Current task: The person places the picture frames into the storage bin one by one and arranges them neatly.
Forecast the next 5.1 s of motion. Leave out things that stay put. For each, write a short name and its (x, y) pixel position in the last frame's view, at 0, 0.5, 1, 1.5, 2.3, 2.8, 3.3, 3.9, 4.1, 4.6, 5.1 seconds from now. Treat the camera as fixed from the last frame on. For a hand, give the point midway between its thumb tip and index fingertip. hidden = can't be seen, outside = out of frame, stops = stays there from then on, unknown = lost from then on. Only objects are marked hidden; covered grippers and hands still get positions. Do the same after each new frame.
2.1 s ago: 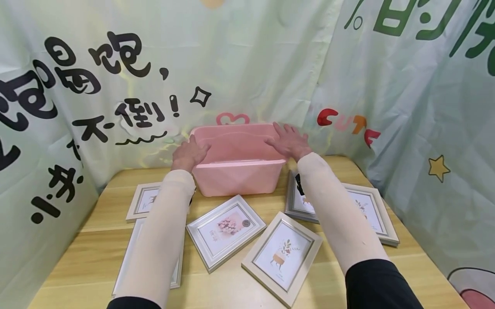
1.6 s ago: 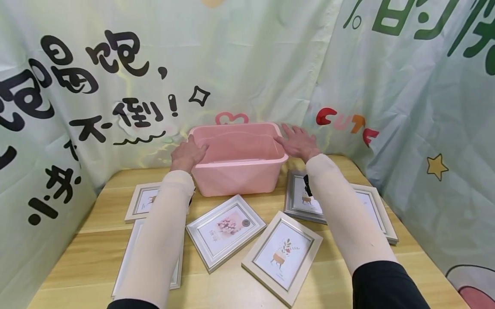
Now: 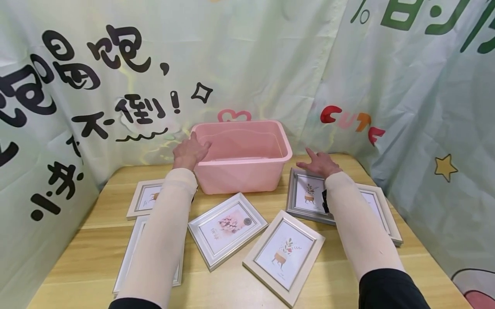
gray picture frame with deer print: (310, 196) (310, 196) (310, 196) (310, 196) (309, 195) (310, 195) (311, 193) (310, 192) (309, 192) (309, 189) (312, 184)
right hand: (307, 156) (311, 166) (312, 171) (314, 176) (315, 174) (316, 174) (318, 170) (311, 168) (308, 171) (306, 168) (312, 163)

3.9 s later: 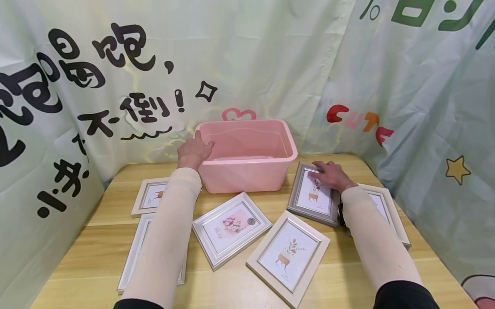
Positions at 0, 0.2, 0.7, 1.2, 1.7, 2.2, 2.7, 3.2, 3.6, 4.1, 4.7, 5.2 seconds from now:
gray picture frame with deer print: (315, 193) (314, 193) (314, 190) (317, 185) (318, 182) (318, 178) (320, 176) stops
right hand: (316, 169) (313, 172) (311, 168) (317, 164) (319, 160) (320, 157) (323, 155) (324, 155) (325, 154) (328, 155) stops

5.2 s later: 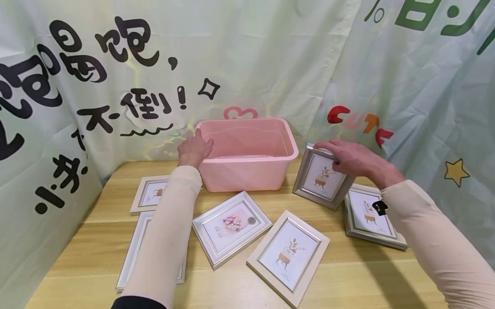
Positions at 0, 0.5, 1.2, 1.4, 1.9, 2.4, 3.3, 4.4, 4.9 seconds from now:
gray picture frame with deer print: (323, 176) (323, 178) (322, 178) (324, 174) (332, 164) (334, 141) (333, 126) (318, 107) (308, 107)
right hand: (329, 159) (325, 161) (325, 156) (328, 149) (335, 137) (346, 108) (349, 89) (340, 74) (328, 73)

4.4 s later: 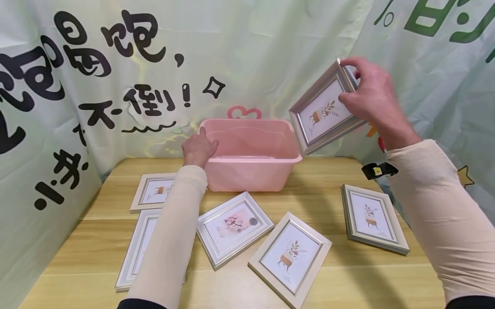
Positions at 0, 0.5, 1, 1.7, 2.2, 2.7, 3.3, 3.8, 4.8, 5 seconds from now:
gray picture frame with deer print: (326, 110) (315, 109) (307, 115) (304, 121) (300, 125) (297, 128) (293, 134) (290, 139) (286, 145) (286, 145)
right hand: (350, 77) (337, 76) (325, 85) (321, 93) (315, 98) (311, 102) (307, 108) (302, 115) (293, 125) (292, 126)

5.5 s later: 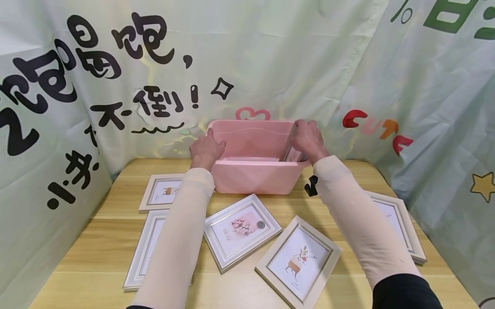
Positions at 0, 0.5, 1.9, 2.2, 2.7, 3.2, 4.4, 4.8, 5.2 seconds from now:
right hand: (301, 131) (299, 131) (310, 124) (317, 127) (325, 133) (329, 138) (339, 155) (342, 162) (352, 170)

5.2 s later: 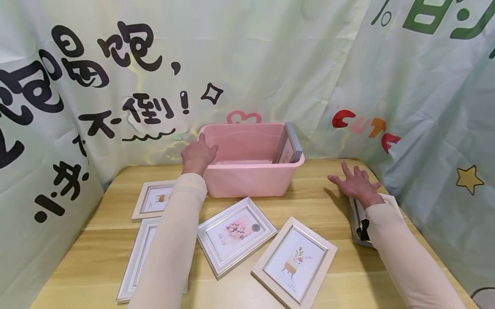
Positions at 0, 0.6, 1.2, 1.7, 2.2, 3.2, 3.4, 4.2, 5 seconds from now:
beige stacked picture frames with deer print: (377, 221) (377, 221) (377, 221) (376, 220) (375, 219) (370, 217) (367, 216) (365, 213) (363, 205)
right hand: (343, 169) (348, 179) (358, 188) (371, 192) (372, 194) (373, 186) (373, 186) (366, 182) (359, 172)

